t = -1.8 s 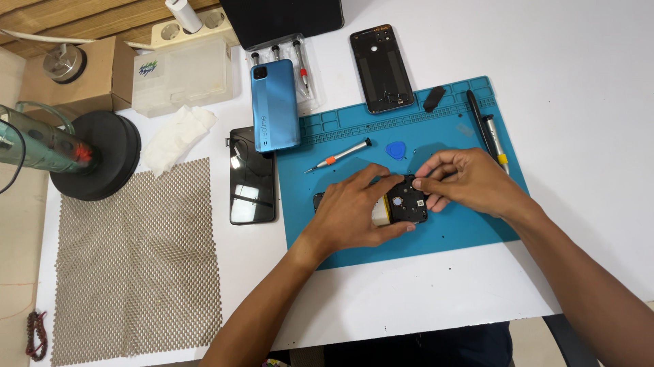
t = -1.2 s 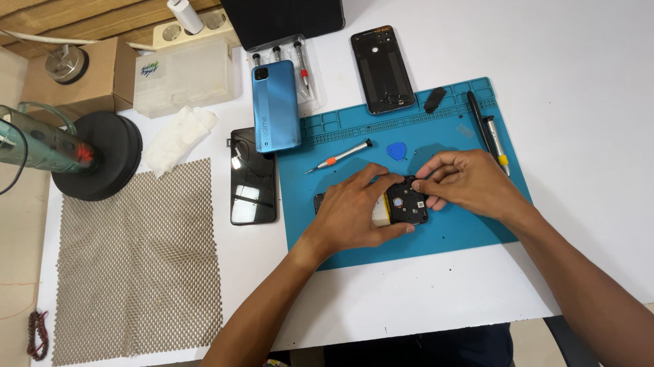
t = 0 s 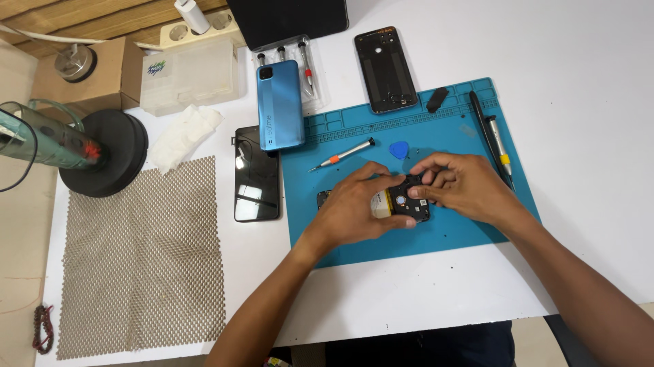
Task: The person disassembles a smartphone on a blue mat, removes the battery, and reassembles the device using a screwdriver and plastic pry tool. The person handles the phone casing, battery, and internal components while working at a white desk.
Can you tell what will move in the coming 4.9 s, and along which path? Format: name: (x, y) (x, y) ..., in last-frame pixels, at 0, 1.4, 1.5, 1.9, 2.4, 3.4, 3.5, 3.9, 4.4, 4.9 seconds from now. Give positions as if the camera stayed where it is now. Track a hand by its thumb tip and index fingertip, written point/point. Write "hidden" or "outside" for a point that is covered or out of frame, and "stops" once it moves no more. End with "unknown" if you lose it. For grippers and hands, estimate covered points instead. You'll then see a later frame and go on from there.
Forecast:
black plastic motherboard cover: (410, 201) (446, 149) stops
silver screwdriver with orange band: (343, 155) (385, 147) (386, 149) (398, 151) (412, 155) (407, 152) (400, 150) (384, 142) (371, 136) (369, 137)
left hand: (412, 229)/(401, 182) (396, 162)/(380, 124) (398, 162)/(382, 126) (404, 166)/(402, 131) (415, 172)/(417, 142) (412, 176)/(409, 129) (411, 173)/(403, 125) (397, 155)/(362, 105) (382, 143)/(337, 100) (382, 144)/(338, 102)
right hand: (411, 195)/(413, 181) (444, 180)/(451, 158) (441, 180)/(447, 158) (441, 179)/(449, 158) (425, 161)/(424, 148) (416, 183)/(412, 174) stops

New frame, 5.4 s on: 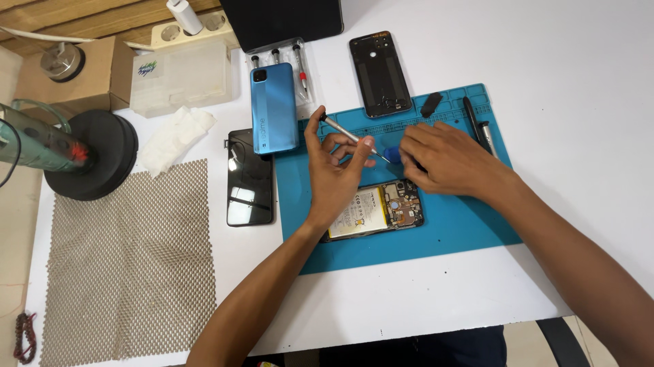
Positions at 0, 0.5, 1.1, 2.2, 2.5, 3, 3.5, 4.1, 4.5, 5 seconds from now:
black plastic motherboard cover: (435, 157) (434, 159) (403, 203) (400, 204) (401, 203) (400, 205) (401, 205) (393, 204) (397, 196) (393, 198)
right hand: (407, 161)/(410, 158) (432, 195)/(439, 141) (417, 234)/(404, 194) (416, 234)/(399, 202) (417, 234)/(397, 202) (416, 236)/(396, 204) stops

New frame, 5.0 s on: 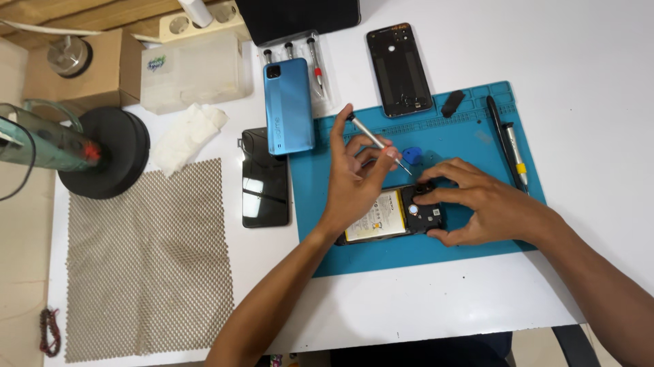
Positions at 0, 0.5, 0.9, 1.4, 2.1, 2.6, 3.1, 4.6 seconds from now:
black plastic motherboard cover: (422, 209) (424, 211) (428, 212) (424, 209) (423, 207) (422, 207) (420, 208) (414, 172)
silver screwdriver with orange band: (380, 145) (384, 172) (387, 179) (387, 178) (401, 195) (401, 194) (399, 194) (378, 183)
left hand: (390, 154)/(346, 108) (406, 195)/(383, 191) (408, 202)/(381, 198) (409, 199)/(385, 196) (424, 237)/(409, 191) (418, 232)/(408, 189) (423, 239)/(410, 189) (406, 180)/(380, 194)
right hand: (434, 241)/(418, 207) (435, 244)/(416, 208) (438, 245)/(420, 211) (437, 241)/(422, 208) (437, 241)/(419, 174) (436, 239)/(419, 170) (445, 243)/(429, 165) (453, 184)/(450, 177)

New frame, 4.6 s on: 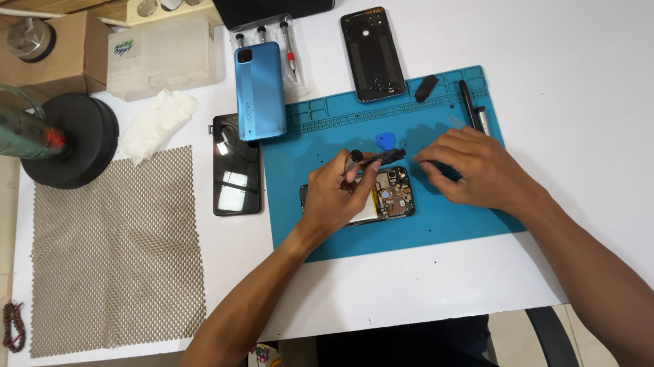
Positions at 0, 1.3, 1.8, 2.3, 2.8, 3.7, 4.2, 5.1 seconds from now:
black plastic motherboard cover: (384, 158) (379, 150) (377, 151) (375, 150) (373, 150) (372, 148) (391, 170) (398, 192)
silver screwdriver with orange band: (349, 170) (342, 159) (339, 160) (335, 161) (329, 160) (330, 160) (355, 190) (376, 195)
left hand: (377, 166)/(352, 181) (371, 157)/(349, 172) (369, 157)/(347, 171) (368, 156)/(344, 172) (364, 158)/(353, 169) (365, 156)/(348, 169) (374, 188)/(372, 173) (396, 220)/(385, 181)
right hand: (424, 171)/(421, 164) (407, 181)/(407, 174) (405, 180)/(406, 172) (414, 171)/(406, 159) (408, 176)/(407, 172) (411, 174)/(408, 172) (417, 163)/(411, 155) (414, 223)/(394, 171)

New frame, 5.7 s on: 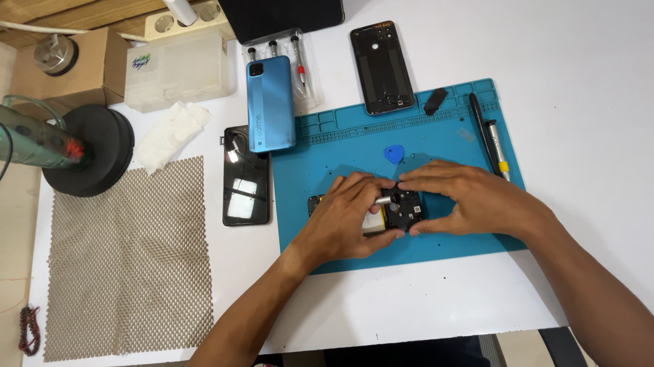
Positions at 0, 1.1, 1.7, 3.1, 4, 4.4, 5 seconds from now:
silver screwdriver with orange band: (377, 202) (377, 202) (376, 204) (382, 192) (394, 175) (404, 206) (387, 151)
left hand: (397, 239)/(387, 195) (397, 240)/(389, 197) (398, 241)/(389, 196) (395, 228)/(387, 194) (395, 228)/(388, 182) (396, 227)/(398, 197) (391, 189)/(380, 170)
right hand: (417, 239)/(401, 186) (415, 241)/(394, 188) (414, 241)/(394, 191) (409, 235)/(404, 194) (407, 233)/(407, 186) (444, 165)/(447, 157) (440, 192)/(455, 187)

